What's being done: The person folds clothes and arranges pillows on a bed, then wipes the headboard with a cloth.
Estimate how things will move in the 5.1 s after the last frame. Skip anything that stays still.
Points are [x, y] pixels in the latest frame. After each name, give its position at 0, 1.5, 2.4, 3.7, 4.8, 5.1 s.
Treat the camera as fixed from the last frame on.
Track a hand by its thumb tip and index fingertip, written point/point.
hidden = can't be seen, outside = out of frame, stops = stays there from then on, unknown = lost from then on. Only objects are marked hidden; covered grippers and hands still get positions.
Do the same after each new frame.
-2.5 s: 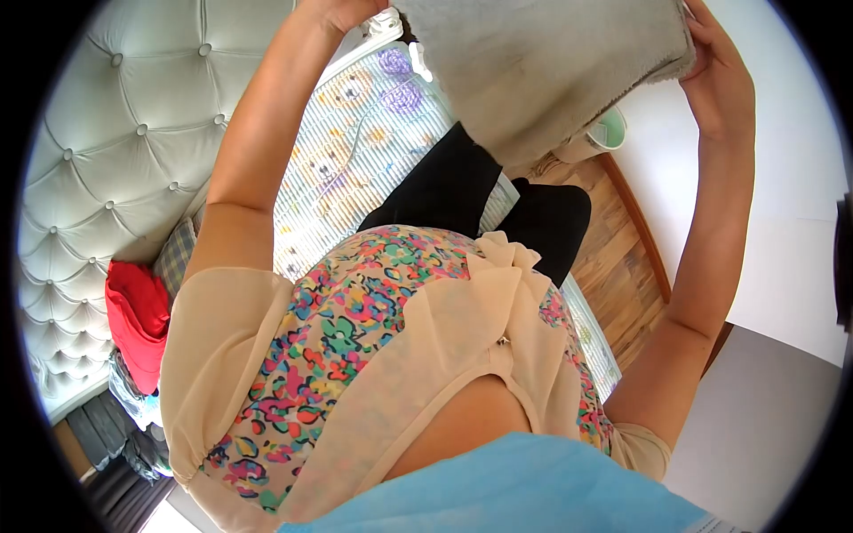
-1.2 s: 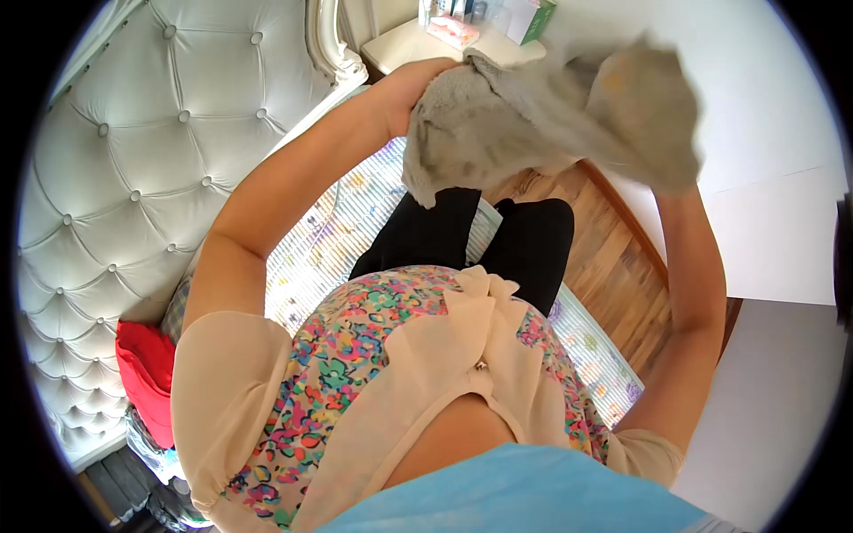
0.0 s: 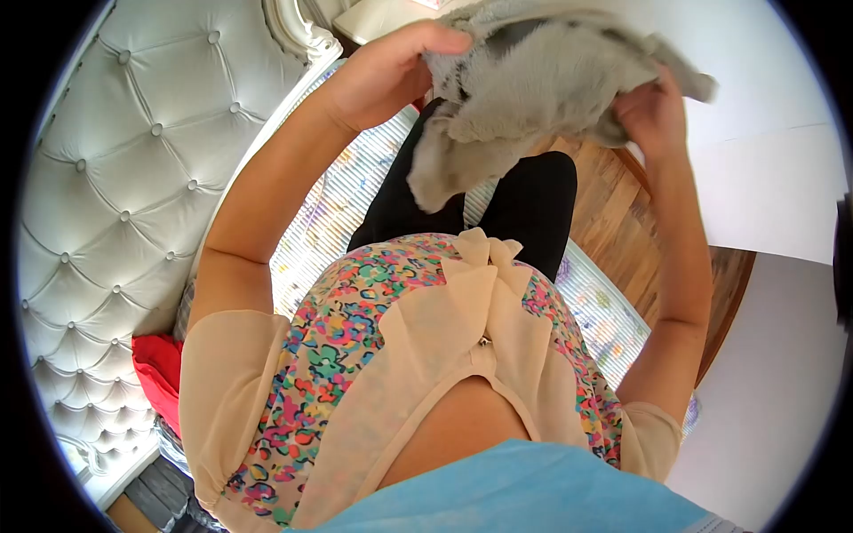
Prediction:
gray cloth: [536, 91] [490, 49] [471, 45] [499, 48] [339, 132] [294, 179]
left hand: [460, 22]/[491, 42] outside outside [405, 13]/[440, 10] [277, 162]/[282, 120] [235, 216]/[282, 162]
right hand: [654, 58]/[625, 49] [685, 5]/outside [675, 29]/[670, 16] outside [334, 70]/[328, 85] [290, 125]/[289, 138]

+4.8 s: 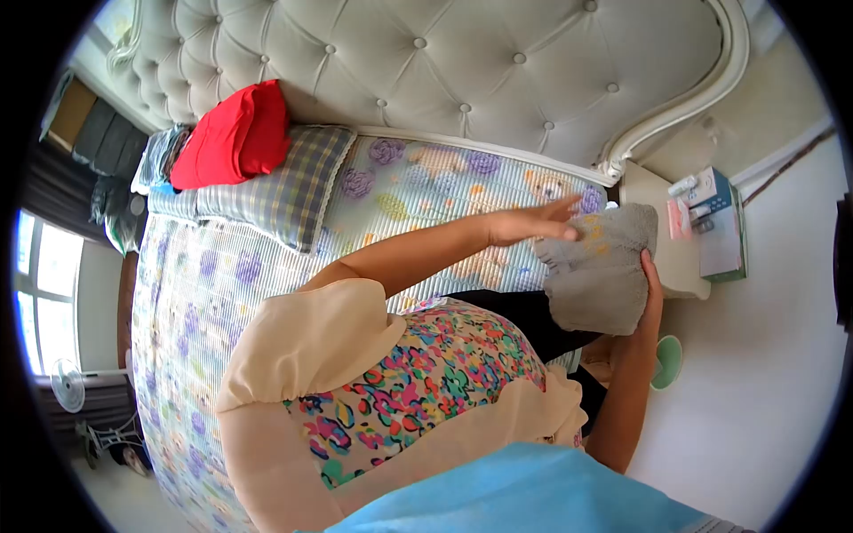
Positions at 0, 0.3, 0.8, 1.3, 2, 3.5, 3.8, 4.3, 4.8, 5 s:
gray cloth: [600, 269] [548, 244] [366, 114] outside hidden [296, 45] [348, 38] [322, 15] [382, 73] outside
left hand: [573, 236]/[577, 203] [512, 209]/[551, 222] [357, 106]/[359, 99] outside outside [281, 18]/[267, 15] [361, 59]/[345, 46] outside [381, 88]/[380, 67] outside
right hand: [646, 252]/[625, 241] [590, 225]/[569, 218] [567, 249]/[578, 236] [598, 274]/[604, 272] [597, 276]/[600, 281] [599, 280]/[601, 284] stops

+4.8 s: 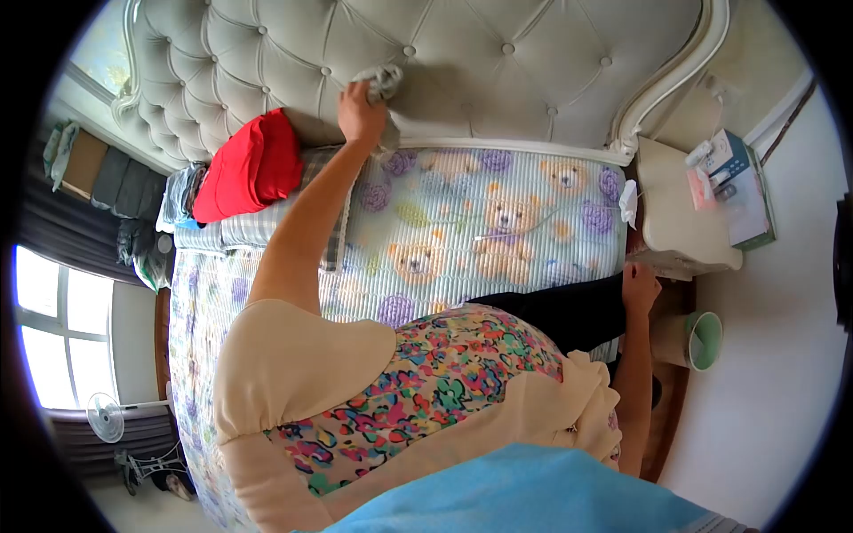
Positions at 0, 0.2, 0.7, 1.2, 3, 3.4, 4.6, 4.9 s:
gray cloth: [380, 85] [328, 4] [384, 64] outside [451, 101] hidden [381, 143] [375, 135]
left hand: [381, 101]/[376, 81] outside [383, 80]/[377, 63] outside [447, 119]/[460, 110] outside [375, 153]/[368, 137] [300, 93]/[280, 89]

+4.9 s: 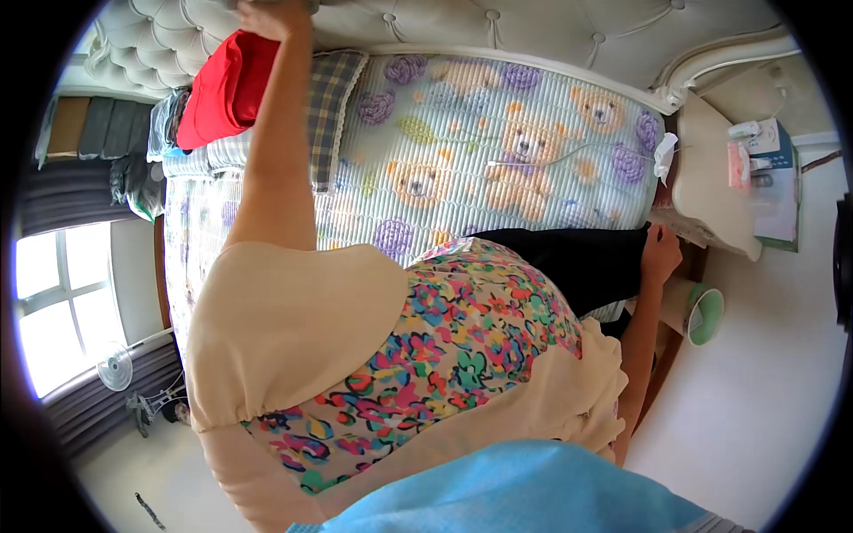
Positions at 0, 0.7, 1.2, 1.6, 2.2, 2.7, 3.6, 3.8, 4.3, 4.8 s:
gray cloth: [376, 39] [359, 20] [394, 54] outside outside outside outside outside [650, 6] outside
left hand: outside [338, 19]/[322, 17] [393, 58]/[374, 55] [457, 5]/outside outside outside unknown

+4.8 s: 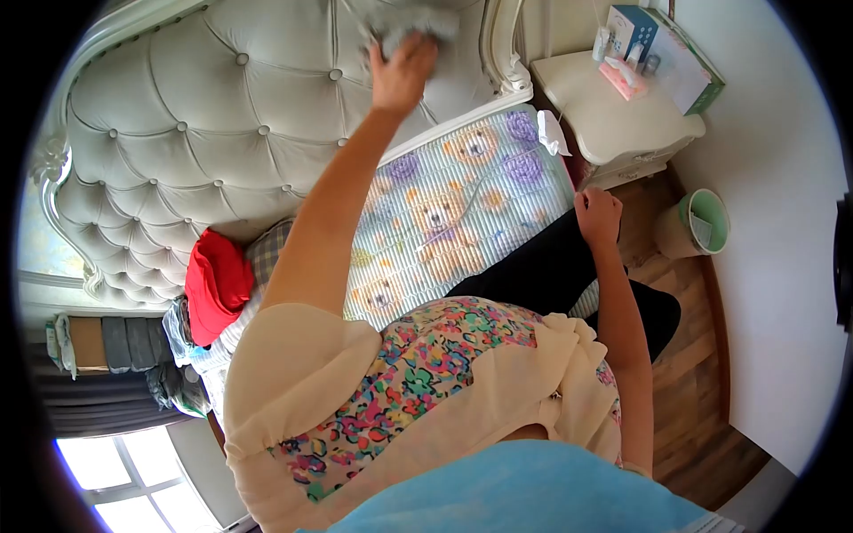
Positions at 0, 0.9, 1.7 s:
gray cloth: [413, 28] [398, 104] [389, 105]
left hand: [418, 66]/[432, 51] [404, 121]/[412, 110] [381, 130]/[392, 110]

